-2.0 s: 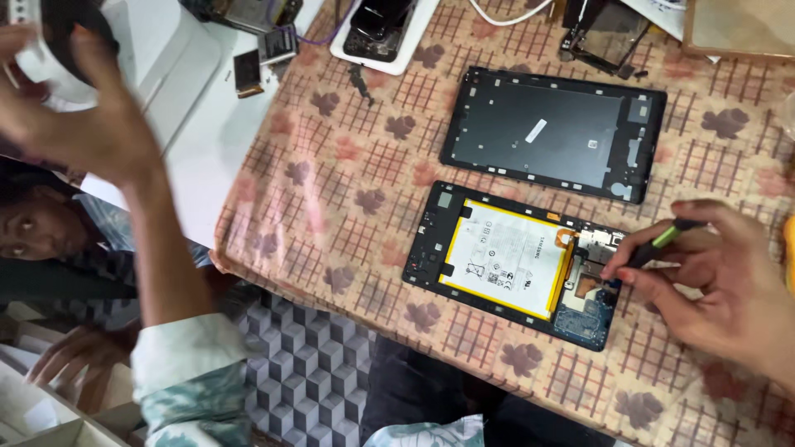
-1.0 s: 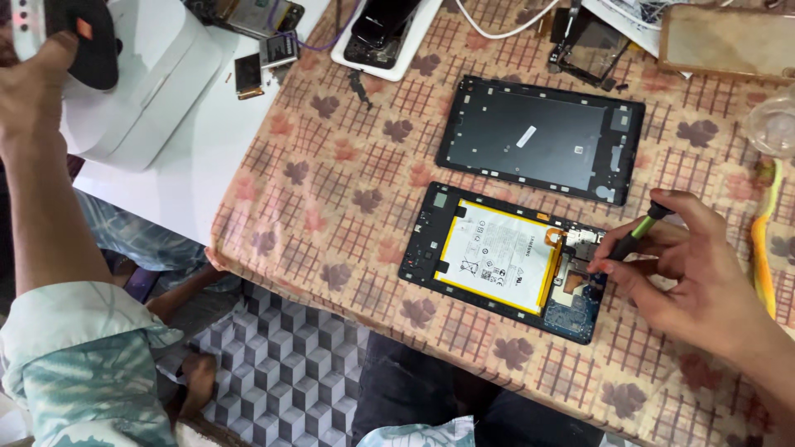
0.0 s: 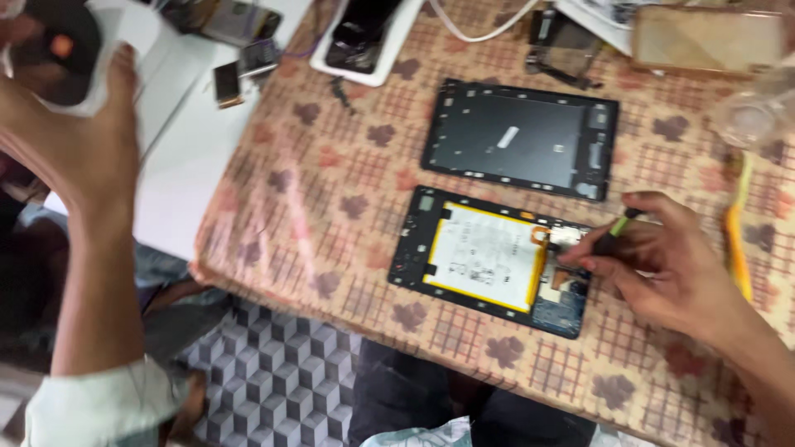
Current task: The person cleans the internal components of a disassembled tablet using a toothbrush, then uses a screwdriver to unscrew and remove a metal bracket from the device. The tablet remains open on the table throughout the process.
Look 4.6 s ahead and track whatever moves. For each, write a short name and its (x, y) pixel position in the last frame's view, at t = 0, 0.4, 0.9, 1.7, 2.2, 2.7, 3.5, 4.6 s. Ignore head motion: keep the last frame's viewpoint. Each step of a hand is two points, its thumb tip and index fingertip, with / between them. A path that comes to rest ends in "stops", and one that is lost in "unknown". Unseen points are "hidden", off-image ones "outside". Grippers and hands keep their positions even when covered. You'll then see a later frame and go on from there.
black and green screwdriver: (610, 237) (615, 233) (641, 222) (628, 230) (643, 221) (670, 205) (653, 216) (623, 234)
left hand: (117, 87)/(45, 48) (540, 217)/(559, 209) (567, 295)/(571, 247) (565, 288)/(560, 255) (574, 283)/(550, 262) (512, 135)/(521, 127) (546, 212)/(543, 195) (532, 251)/(549, 232)
right hand: (597, 269)/(610, 193) (600, 271)/(619, 195) (623, 251)/(677, 170) (610, 257)/(661, 179) (615, 249)/(686, 176) (638, 228)/(726, 158) (629, 237)/(712, 173) (601, 252)/(664, 204)

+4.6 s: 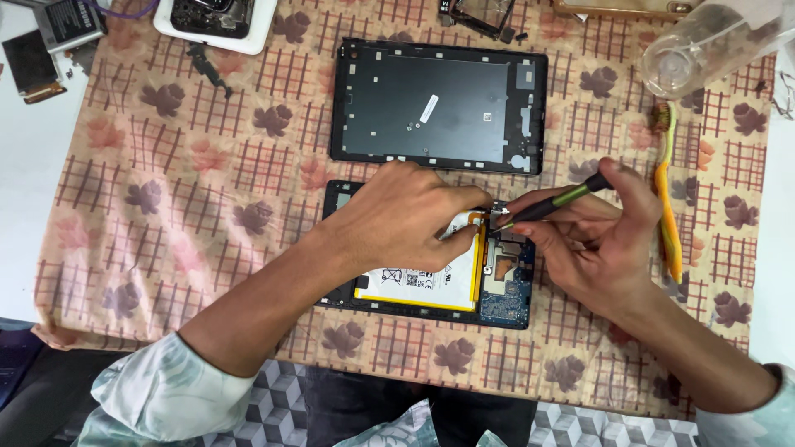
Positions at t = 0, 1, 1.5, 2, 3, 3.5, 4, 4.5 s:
black and green screwdriver: (550, 205) (522, 200) (521, 201) (529, 192) (528, 196) (522, 205) (526, 203) (521, 208)
left hand: (457, 229)/(473, 204) (483, 264)/(480, 203) (488, 272)/(469, 217) (487, 273)/(461, 225) (488, 271)/(474, 217) (487, 261)/(485, 208) (490, 264)/(478, 213) (486, 263)/(478, 214)
right hand: (528, 223)/(592, 171) (505, 221)/(543, 152) (506, 226)/(543, 150) (511, 216)/(549, 144) (499, 232)/(560, 151) (497, 229)/(536, 168) (512, 231)/(542, 168) (501, 237)/(540, 169)

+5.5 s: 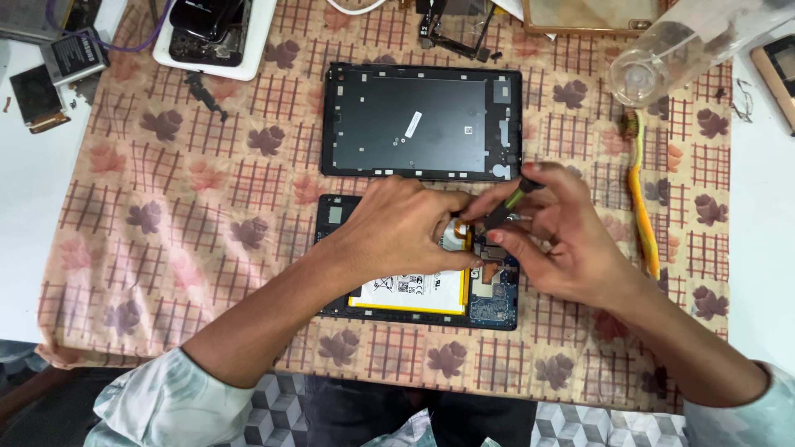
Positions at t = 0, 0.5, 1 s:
right hand: (492, 240)/(512, 175) (484, 236)/(524, 160) (489, 239)/(513, 167)

